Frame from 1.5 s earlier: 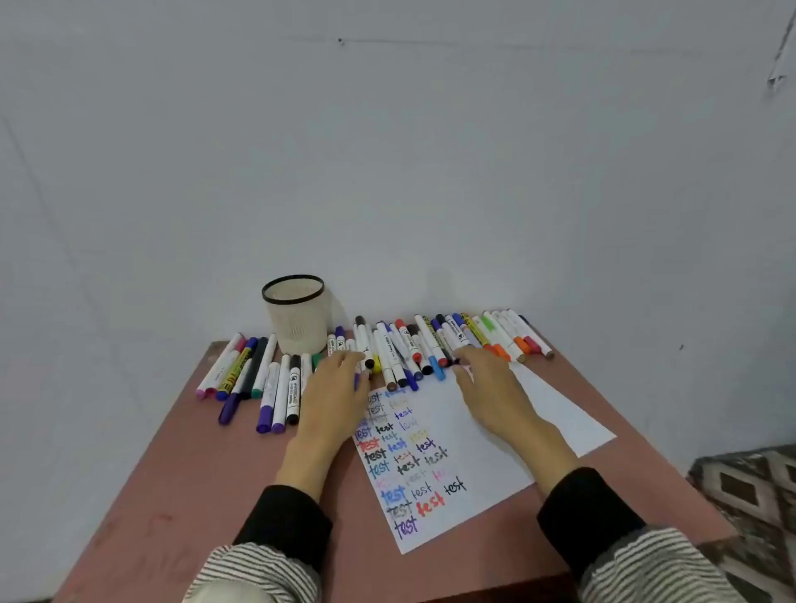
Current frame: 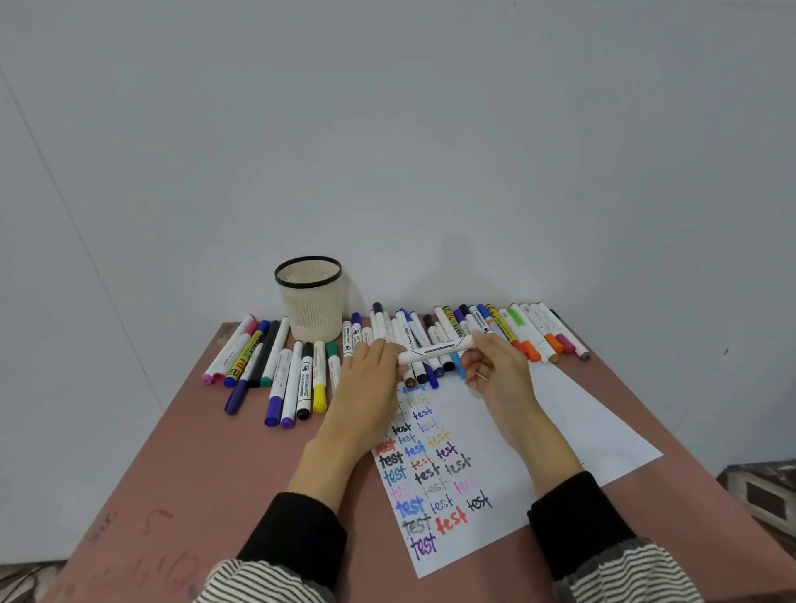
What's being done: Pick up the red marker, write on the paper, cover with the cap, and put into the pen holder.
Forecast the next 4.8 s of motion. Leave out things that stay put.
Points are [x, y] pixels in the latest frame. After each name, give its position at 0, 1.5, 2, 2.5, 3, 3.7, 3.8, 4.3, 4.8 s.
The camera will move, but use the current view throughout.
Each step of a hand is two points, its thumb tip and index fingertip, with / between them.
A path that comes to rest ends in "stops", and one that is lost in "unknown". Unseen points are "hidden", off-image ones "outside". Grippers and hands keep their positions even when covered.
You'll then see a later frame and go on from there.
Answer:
white marker with red end: [434, 351] [497, 358] [504, 356] [482, 349] [478, 365] [476, 370] [480, 367] stops
red marker cap: hidden [413, 396] [409, 394] [400, 389] stops
left hand: [401, 364]/[407, 358] [429, 380]/[440, 361] [432, 385]/[429, 371] [428, 386]/[419, 380] [416, 380]/[410, 377] stops
right hand: [470, 331]/[462, 342] [483, 337]/[479, 341] [488, 339]/[486, 330] [456, 333]/[453, 342] [448, 362]/[462, 378] [447, 365]/[460, 382] [451, 364]/[462, 382] [458, 364]/[471, 379] [459, 363]/[471, 377]

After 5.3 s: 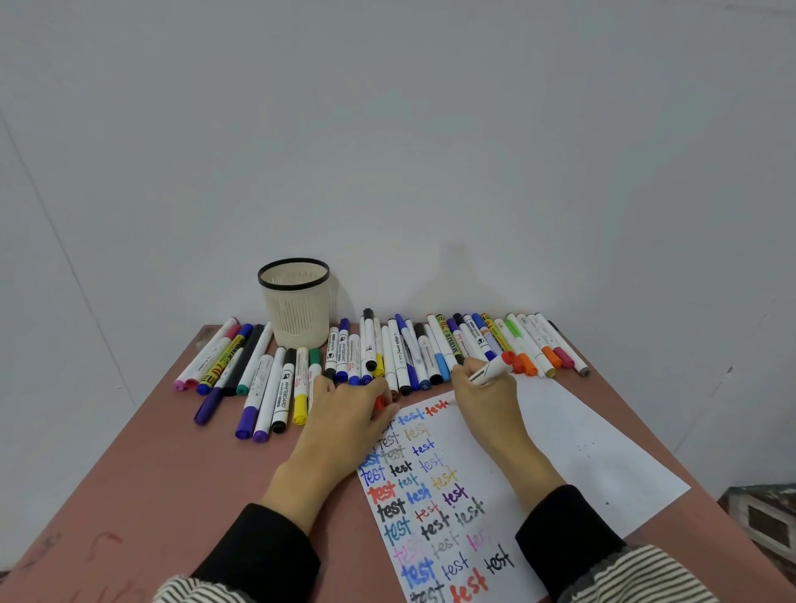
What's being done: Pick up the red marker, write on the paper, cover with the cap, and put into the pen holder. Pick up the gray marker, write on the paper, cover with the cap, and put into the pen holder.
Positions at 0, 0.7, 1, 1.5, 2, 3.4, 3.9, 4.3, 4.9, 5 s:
white marker with red end: [481, 375] [490, 360] [458, 359] [453, 364] [450, 364] [301, 293] [291, 288] stops
red marker cap: [379, 404] [376, 369] [379, 368] [390, 374] [389, 376] [296, 266] [285, 266] stops
white marker with black end: [369, 336] [369, 336] [369, 336] [369, 336] [369, 336] [369, 336] [369, 336] [374, 324] [379, 358] [364, 341]
black marker cap: [371, 366] [371, 366] [371, 366] [371, 366] [371, 366] [371, 366] [371, 366] [431, 332] [410, 414] [351, 428]
left hand: [404, 392]/[392, 390] [385, 370]/[387, 363] [386, 366]/[393, 359] [400, 372]/[405, 370] [397, 368]/[404, 385] [311, 290]/[291, 270] [377, 354]/[353, 352] [324, 312]/[341, 316] [366, 324]/[392, 333] [366, 315]/[390, 324]
right hand: [454, 368]/[464, 390] [459, 346]/[455, 347] [447, 351]/[444, 357] [443, 352]/[439, 358] [439, 358]/[431, 361] [445, 382]/[452, 346] [445, 382]/[449, 346] [451, 365]/[458, 334] [455, 348]/[455, 365] [476, 343]/[466, 357]

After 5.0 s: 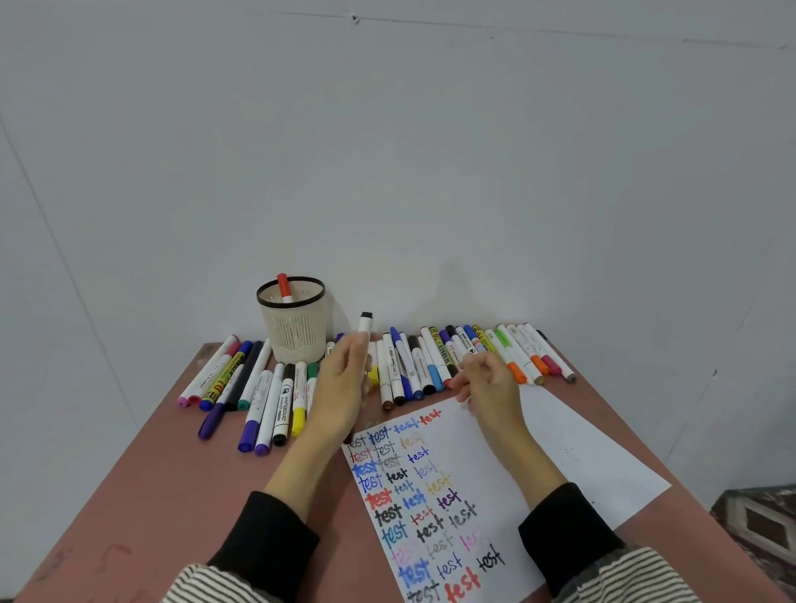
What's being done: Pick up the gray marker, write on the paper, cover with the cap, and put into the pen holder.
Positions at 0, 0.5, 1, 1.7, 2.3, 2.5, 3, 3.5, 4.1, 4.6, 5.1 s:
white marker with black end: [359, 354] [428, 383] [462, 388] [480, 406] [480, 408] [475, 390] [490, 378] [476, 382] [465, 386] [468, 386] [474, 384]
black marker cap: [348, 436] hidden hidden hidden hidden hidden hidden [382, 411] stops
left hand: [361, 329]/[384, 337] [423, 388]/[429, 368] [429, 398]/[432, 396] [470, 421]/[444, 432] [472, 423]/[429, 446] [460, 415]/[433, 428] [427, 398]/[405, 393] [407, 419]/[389, 418] stops
right hand: [466, 353]/[457, 367] [451, 353]/[440, 371] [508, 330]/[512, 368] [512, 336]/[531, 379] [513, 331]/[532, 379] [510, 322]/[492, 341] [505, 332]/[455, 346] [434, 367]/[431, 385] [430, 396]/[448, 408] [433, 392]/[452, 407] [438, 386]/[450, 403]

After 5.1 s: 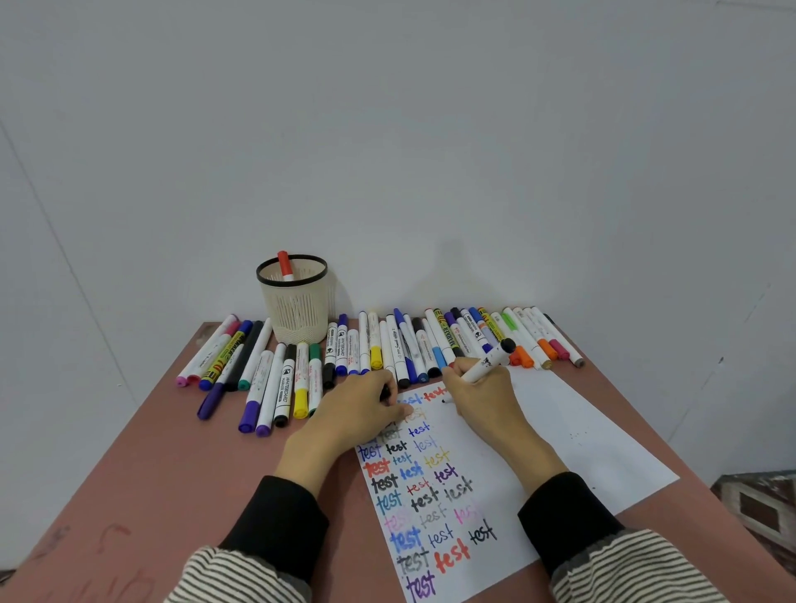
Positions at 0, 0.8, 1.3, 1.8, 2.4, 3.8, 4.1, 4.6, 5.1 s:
white marker with black end: [481, 368] [481, 367] [486, 359] [480, 351] [467, 354] outside outside outside outside
black marker cap: [386, 393] [386, 394] [383, 387] [390, 363] [402, 360] [705, 378] outside outside outside
left hand: [411, 403]/[392, 402] [413, 403]/[393, 402] [406, 396]/[391, 392] [403, 363]/[407, 355] [412, 365]/[415, 356] [609, 396]/[604, 388] [683, 444]/[641, 413] [684, 448]/[645, 417] [665, 412]/[655, 404]
right hand: [444, 369]/[456, 386] [449, 369]/[463, 388] [439, 341]/[450, 371] [452, 340]/[452, 344] [443, 346]/[441, 352] [760, 350]/[733, 362] outside outside [753, 517]/[736, 504]

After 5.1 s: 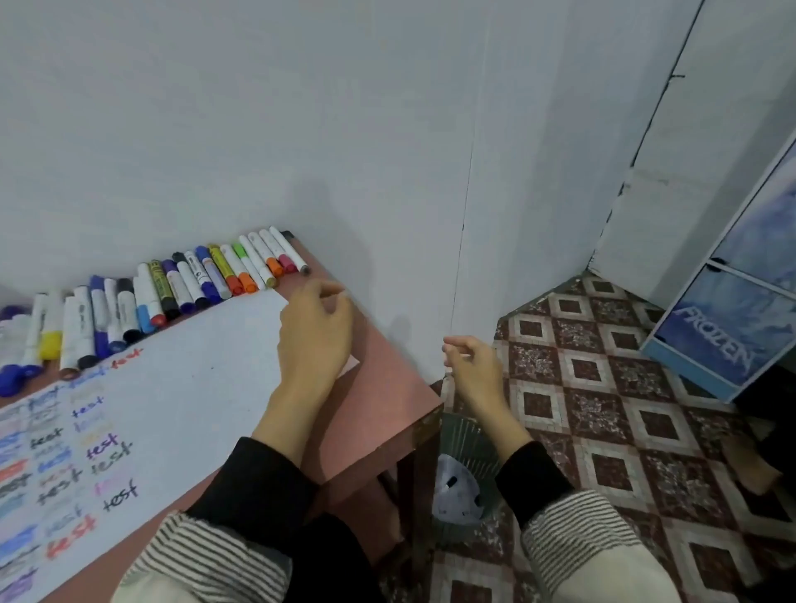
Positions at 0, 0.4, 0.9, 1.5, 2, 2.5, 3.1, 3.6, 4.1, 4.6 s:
white marker with gray end: [289, 249] [289, 249] [289, 249] [272, 224] [146, 297] [209, 313] [206, 279] [168, 306] [182, 303] [178, 305]
left hand: [341, 291]/[342, 286] [166, 338]/[195, 326] [154, 360]/[169, 343] [121, 338]/[142, 323] [76, 331]/[88, 329] [162, 345]/[158, 337] [65, 362]/[28, 311] [77, 370]/[48, 325] [21, 342]/[35, 333] [26, 343]/[40, 352]
right hand: [447, 344]/[441, 339] [309, 276]/[294, 282] [295, 267]/[302, 262] [293, 249]/[288, 254] [172, 280]/[153, 265] [224, 236]/[238, 275] [189, 235]/[142, 278] [77, 323]/[110, 341] [129, 326]/[138, 332] [132, 328]/[141, 333]

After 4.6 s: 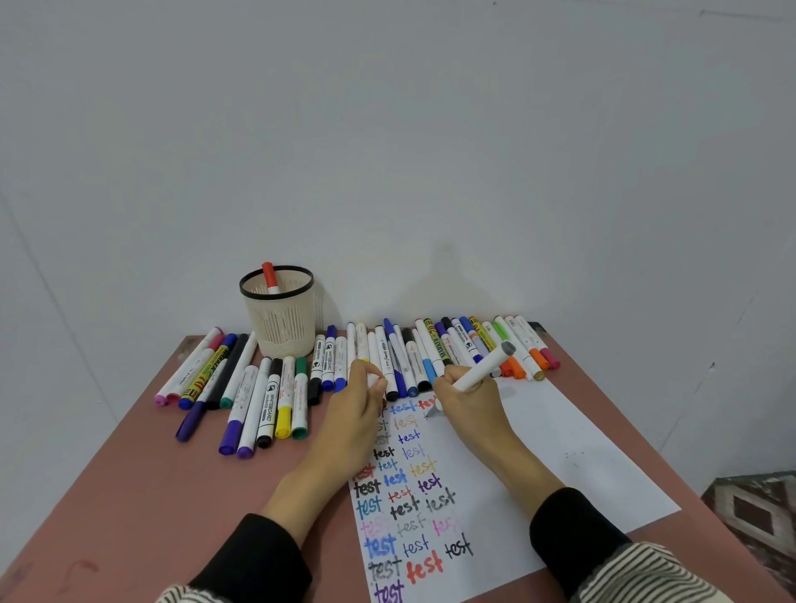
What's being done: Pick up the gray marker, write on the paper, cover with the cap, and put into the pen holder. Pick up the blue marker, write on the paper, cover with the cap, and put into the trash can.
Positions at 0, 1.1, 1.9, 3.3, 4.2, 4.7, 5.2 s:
white marker with gray end: [475, 375] [482, 372] [486, 370] [474, 367] [460, 349] [287, 279] [271, 282]
white marker cap: [374, 380] [377, 382] [378, 383] [396, 376] [403, 358] [325, 291] hidden
left hand: [383, 374]/[384, 383] [388, 375]/[389, 382] [388, 376]/[390, 383] [395, 380]/[400, 372] [402, 361]/[399, 344] [272, 275]/[257, 252] [280, 272]/[274, 258]
right hand: [437, 384]/[454, 394] [440, 377]/[452, 394] [446, 373]/[456, 392] [450, 354]/[453, 364] [454, 338]/[442, 345] [438, 390]/[442, 354] [436, 389]/[442, 350]

